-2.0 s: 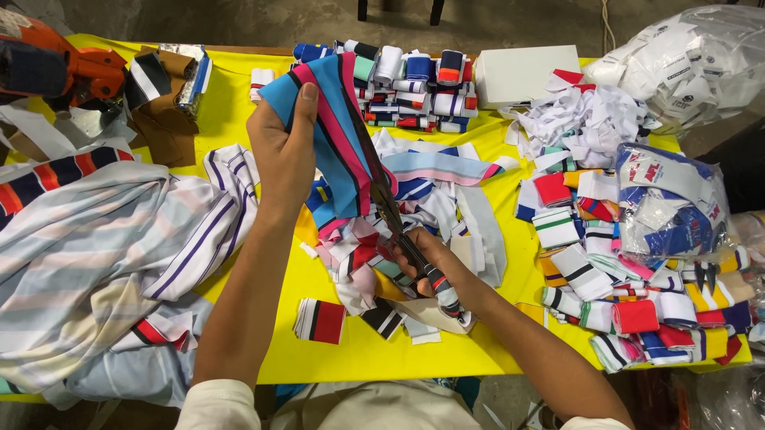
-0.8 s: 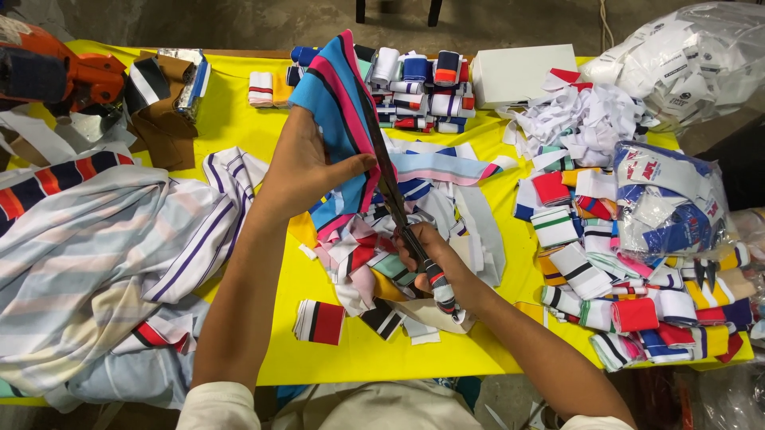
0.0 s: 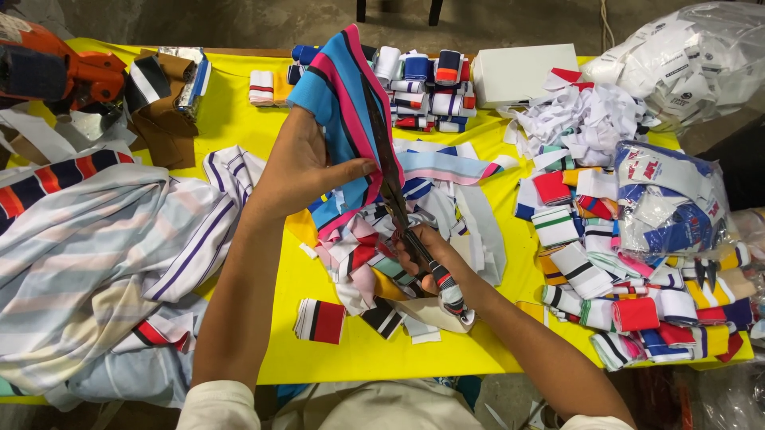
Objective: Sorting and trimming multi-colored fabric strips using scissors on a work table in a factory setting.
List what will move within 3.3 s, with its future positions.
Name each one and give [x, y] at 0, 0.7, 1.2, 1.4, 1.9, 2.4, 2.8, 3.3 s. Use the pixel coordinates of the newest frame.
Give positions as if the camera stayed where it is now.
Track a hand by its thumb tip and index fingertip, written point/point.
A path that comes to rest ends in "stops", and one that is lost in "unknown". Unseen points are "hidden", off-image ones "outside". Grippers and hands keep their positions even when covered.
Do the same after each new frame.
large black tailor's scissors: [397, 209] [393, 208] [393, 210] [391, 210] [391, 210] [393, 210] [394, 210] [433, 235]
left hand: [372, 161]/[337, 73] [376, 167]/[319, 68] [365, 175]/[337, 75] [372, 172]/[333, 70] [372, 179]/[343, 79] [371, 176]/[331, 74] [371, 177]/[331, 75] [354, 180]/[333, 93]
right hand: [402, 234]/[400, 246] [426, 243]/[411, 246] [399, 274]/[400, 254] [398, 272]/[398, 255] [395, 269]/[399, 259] [395, 266]/[399, 257] [396, 265]/[401, 258] [457, 298]/[452, 264]

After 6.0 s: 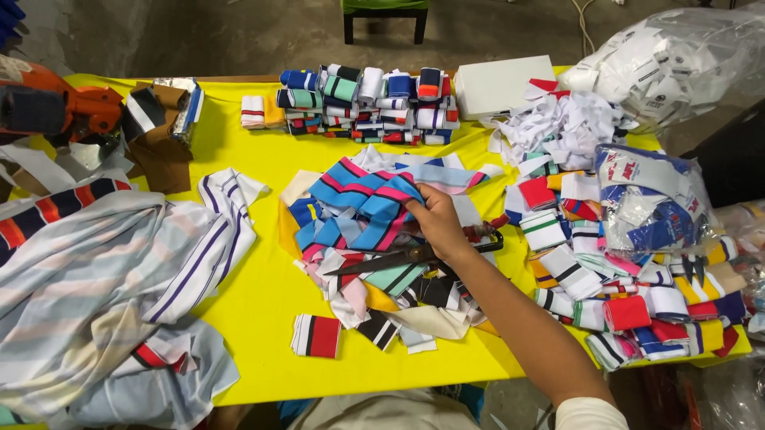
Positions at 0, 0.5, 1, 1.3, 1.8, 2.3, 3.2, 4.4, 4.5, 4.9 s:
blue fabric with pink and black stripes: [365, 201] [363, 201] [437, 189] [410, 186] [393, 179] [417, 175] [393, 179] [299, 124] stops
right hand: [404, 195]/[397, 194] [383, 188]/[380, 150] [469, 173]/[461, 153] [425, 160]/[424, 152] [409, 170]/[413, 165] [423, 153]/[429, 157] [412, 141]/[411, 164] [471, 308]/[454, 274] [489, 296]/[466, 251] [480, 290]/[461, 253]

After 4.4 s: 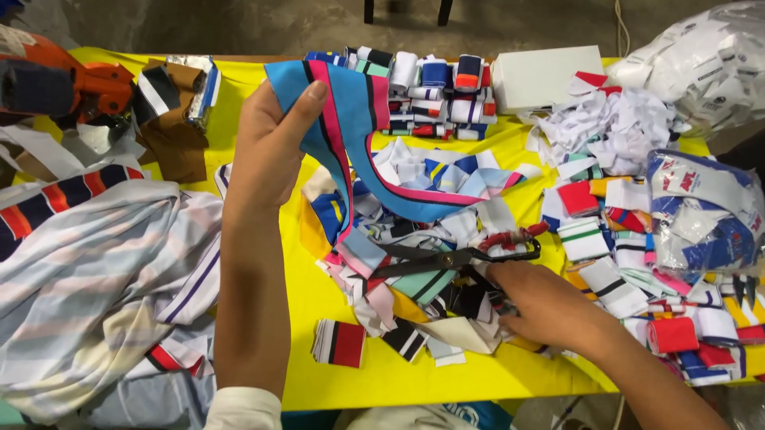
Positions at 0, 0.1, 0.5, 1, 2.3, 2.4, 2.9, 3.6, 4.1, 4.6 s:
large black tailor's scissors: [445, 260] [445, 260] [449, 259] [453, 259] [405, 212] [401, 220] [397, 229] [408, 229] [423, 224] [425, 221]
blue fabric with pink and black stripes: [341, 119] [339, 117] [340, 124] [332, 126] [303, 107] [305, 105] [310, 95] [349, 113] [370, 126] [375, 130]
left hand: [320, 86]/[328, 76] [320, 84]/[328, 75] [321, 87]/[329, 80] [312, 88]/[319, 76] [301, 83]/[275, 59] [307, 86]/[277, 54] [304, 91]/[267, 54] [361, 125]/[328, 79] [383, 126]/[363, 93] [401, 124]/[370, 94]
right hand: [504, 319]/[486, 281] [524, 307]/[501, 258] [513, 299]/[492, 259] [516, 298]/[492, 259] [443, 294]/[405, 259] [437, 286]/[402, 261] [417, 249]/[403, 270] [428, 251]/[408, 273] [454, 300]/[412, 260] [450, 297]/[412, 257]

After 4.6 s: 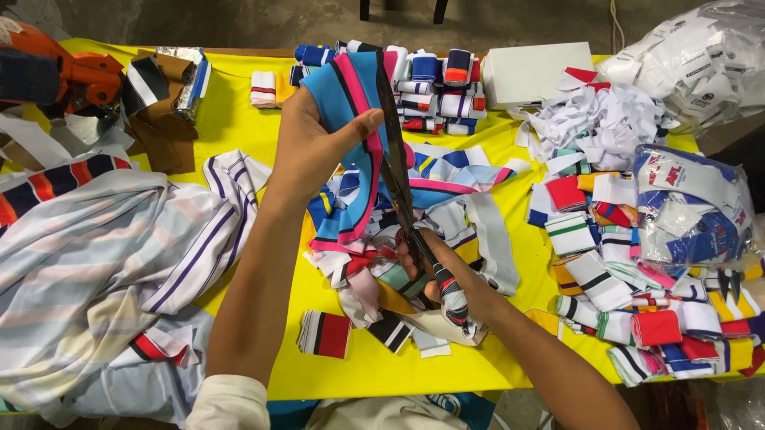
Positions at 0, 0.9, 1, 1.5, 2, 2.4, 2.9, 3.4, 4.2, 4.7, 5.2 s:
blue fabric with pink and black stripes: [356, 119] [355, 114] [359, 119] [359, 113] [360, 115] [359, 125] [357, 125] [343, 120] [338, 115] stops
left hand: [381, 112]/[352, 83] [390, 126]/[350, 80] [395, 134]/[348, 78] [388, 127]/[354, 76] [396, 143]/[356, 81] [387, 110]/[362, 84] [363, 96]/[345, 79] [320, 77]/[323, 94] [299, 70]/[315, 104] [295, 73]/[307, 109] [298, 73]/[314, 107]
right hand: [429, 285]/[396, 249] [443, 292]/[402, 250] [441, 292]/[402, 252] [443, 291]/[402, 248] [443, 290]/[404, 248] [413, 257]/[400, 248] [408, 226]/[404, 246] [425, 280]/[406, 247] [410, 271]/[411, 258] [409, 269]/[413, 260] [412, 268]/[419, 262]

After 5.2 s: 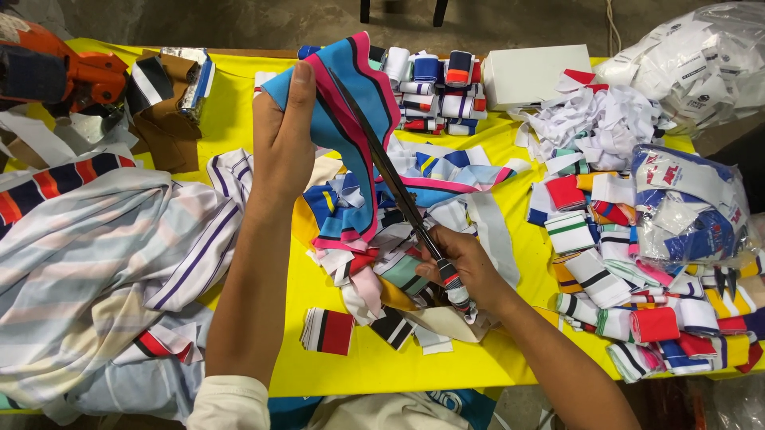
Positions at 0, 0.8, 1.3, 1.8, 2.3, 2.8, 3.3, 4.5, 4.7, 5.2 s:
large black tailor's scissors: [408, 205] [417, 204] [424, 206] [439, 227] [410, 272] stops
blue fabric with pink and black stripes: [347, 110] [352, 112] [353, 114] [334, 123] [361, 135] [323, 97] [373, 128] [413, 152] stops
left hand: [306, 71]/[320, 105] [319, 77]/[334, 113] [323, 78]/[333, 116] [299, 67]/[308, 83] [336, 104]/[355, 103] [283, 61]/[280, 22] [356, 85]/[376, 69] [426, 158]/[414, 117] [426, 159]/[416, 107] [414, 161]/[402, 101]
right hand: [415, 265]/[422, 259] [418, 257]/[427, 253] [426, 254]/[434, 251] [455, 293]/[447, 242] [439, 246]/[439, 174] [399, 186]/[413, 208] [368, 187]/[360, 167] [427, 136]/[421, 109] [438, 131]/[442, 125] [437, 120]/[430, 97]

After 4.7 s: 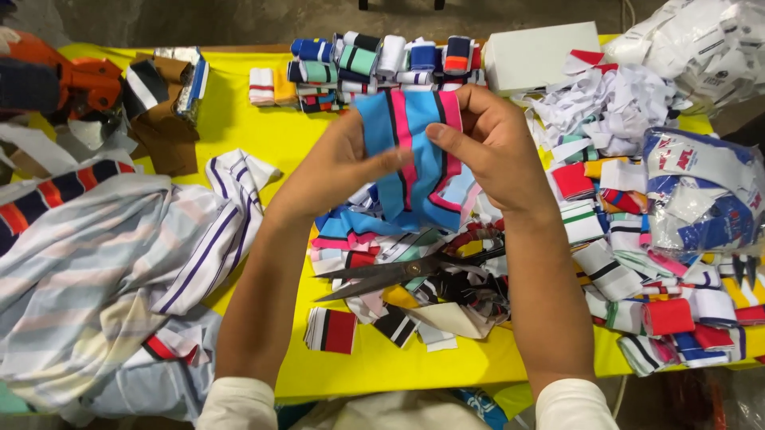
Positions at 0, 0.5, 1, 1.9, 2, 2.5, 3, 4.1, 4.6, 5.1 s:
large black tailor's scissors: [414, 269] [414, 269] [414, 269] [414, 269] [414, 269] [415, 286] [444, 241] [403, 223] [405, 223] [419, 219]
blue fabric with pink and black stripes: [409, 149] [403, 148] [405, 164] [367, 153] [366, 153] [348, 158] [338, 154] [324, 86] [336, 84] [371, 92]
left hand: [421, 157]/[411, 102] [409, 158]/[396, 96] [417, 151]/[407, 128] [364, 95]/[347, 121] [354, 91]/[357, 111] [351, 97]/[318, 134] [327, 78]/[316, 124] [290, 57]/[311, 46] [310, 62]/[327, 59] [379, 112]/[382, 72]
right hand: [435, 126]/[439, 119] [432, 115]/[425, 90] [420, 122]/[428, 92] [491, 291]/[458, 265] [486, 296]/[456, 267] [486, 329]/[432, 268] [456, 340]/[429, 285] [422, 231]/[399, 232] [453, 250]/[430, 246] [423, 249]/[401, 238]

